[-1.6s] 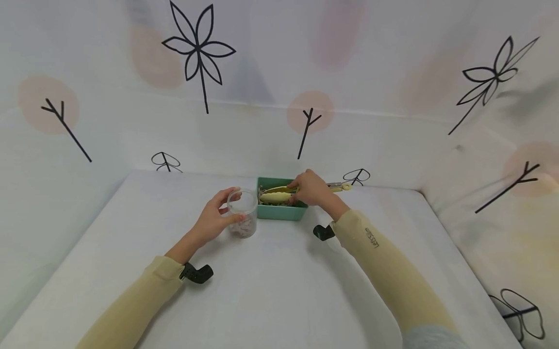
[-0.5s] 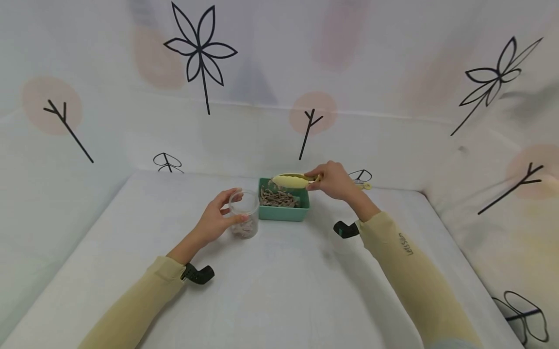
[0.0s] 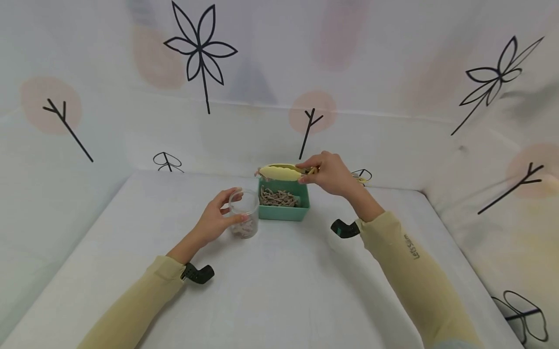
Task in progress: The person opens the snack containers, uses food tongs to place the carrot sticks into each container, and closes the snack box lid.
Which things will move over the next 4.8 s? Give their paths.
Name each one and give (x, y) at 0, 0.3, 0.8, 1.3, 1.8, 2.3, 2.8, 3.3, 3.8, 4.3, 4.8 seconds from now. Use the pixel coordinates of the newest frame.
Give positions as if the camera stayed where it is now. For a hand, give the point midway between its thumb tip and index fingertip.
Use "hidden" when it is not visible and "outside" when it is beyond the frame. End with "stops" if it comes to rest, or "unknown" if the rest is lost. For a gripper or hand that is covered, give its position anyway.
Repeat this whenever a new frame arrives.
yellow food tongs: (288, 174) (274, 183) (268, 194) (269, 196) (270, 197) (290, 193) (298, 188) (294, 195) (299, 193) (301, 185) (295, 178)
bunch of brown sticks: (259, 174) (243, 187) (241, 199) hidden hidden hidden hidden hidden hidden hidden hidden
bunch of brown sticks: hidden hidden hidden hidden hidden hidden hidden (269, 196) (269, 194) (272, 183) (264, 179)
right hand: (305, 175) (290, 183) (283, 193) (284, 195) (286, 194) (305, 190) (312, 195) (308, 195) (313, 192) (317, 185) (311, 178)

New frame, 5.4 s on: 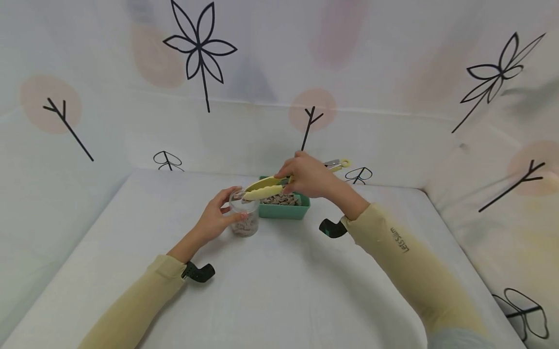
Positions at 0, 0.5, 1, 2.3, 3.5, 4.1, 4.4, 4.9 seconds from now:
yellow food tongs: (273, 189) (270, 193) (289, 187) (298, 186) (300, 183) (287, 177) (275, 187) (271, 193)
bunch of brown sticks: hidden hidden hidden hidden (273, 185) (255, 179) (243, 190) (240, 197)
right hand: (286, 187) (284, 190) (302, 183) (314, 194) (314, 183) (302, 177) (289, 186) (284, 192)

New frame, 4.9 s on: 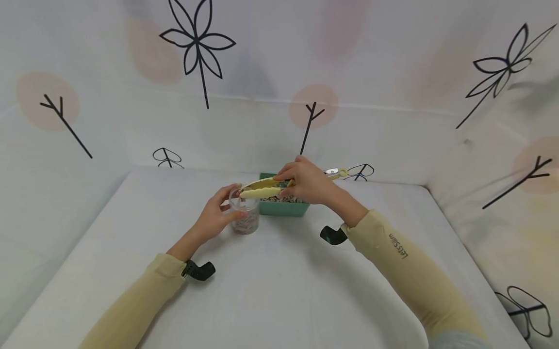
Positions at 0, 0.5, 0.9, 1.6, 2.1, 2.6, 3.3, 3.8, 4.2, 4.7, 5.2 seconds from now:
yellow food tongs: (271, 191) (274, 188) (291, 187) (296, 183) (290, 183) (289, 194) (297, 188) (302, 182) (299, 175) (275, 180) (269, 192)
bunch of brown sticks: hidden hidden hidden hidden hidden (266, 192) (272, 186) (277, 178) (273, 170) (245, 175) (238, 187)
right hand: (284, 190) (290, 185) (307, 181) (306, 190) (302, 192) (300, 193) (311, 187) (316, 182) (314, 174) (289, 179) (281, 191)

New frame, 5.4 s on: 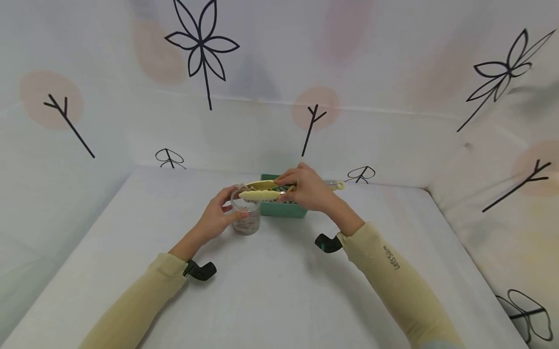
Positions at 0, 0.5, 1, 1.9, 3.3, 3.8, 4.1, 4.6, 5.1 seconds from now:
yellow food tongs: (271, 194) (272, 194) (270, 193) (305, 181) (299, 189) (300, 182) (300, 180) (293, 175) (275, 191)
bunch of brown sticks: hidden hidden hidden hidden (272, 189) (272, 182) (271, 177) (261, 172) (245, 194)
right hand: (284, 193) (285, 193) (284, 191) (319, 190) (313, 188) (315, 182) (315, 179) (307, 175) (290, 189)

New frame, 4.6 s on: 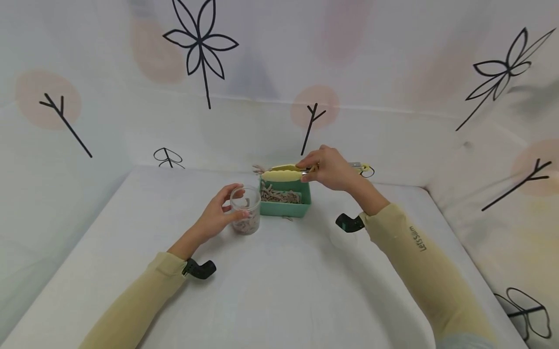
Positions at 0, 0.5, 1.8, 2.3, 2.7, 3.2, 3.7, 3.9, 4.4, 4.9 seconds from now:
yellow food tongs: (292, 174) (274, 190) (295, 183) (287, 186) (287, 195) (292, 192) (299, 187) (300, 183) (298, 176) (272, 191)
bunch of brown sticks: (259, 172) (243, 193) hidden hidden hidden hidden hidden hidden hidden hidden
bunch of brown sticks: hidden hidden hidden hidden (266, 187) (268, 188) (274, 186) (274, 183) (270, 176) (243, 192)
right hand: (306, 175) (289, 189) (308, 191) (300, 192) (298, 194) (303, 193) (314, 187) (316, 184) (313, 176) (287, 191)

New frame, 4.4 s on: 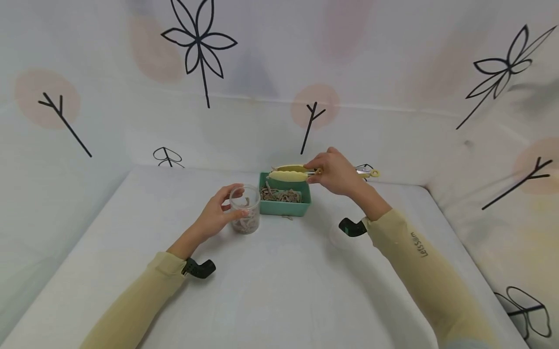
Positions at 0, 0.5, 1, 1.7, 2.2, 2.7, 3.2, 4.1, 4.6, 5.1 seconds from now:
yellow food tongs: (298, 175) (271, 190) (270, 193) (299, 187) (301, 184) (296, 192) (299, 189) (299, 178) (280, 181) (268, 187)
bunch of brown sticks: (270, 175) (242, 191) hidden hidden hidden hidden hidden hidden hidden hidden
bunch of brown sticks: hidden hidden hidden hidden hidden (273, 192) (277, 188) (274, 176) (254, 180) (243, 192)
right hand: (313, 175) (287, 190) (284, 192) (314, 181) (314, 191) (308, 189) (312, 187) (314, 177) (294, 179) (280, 185)

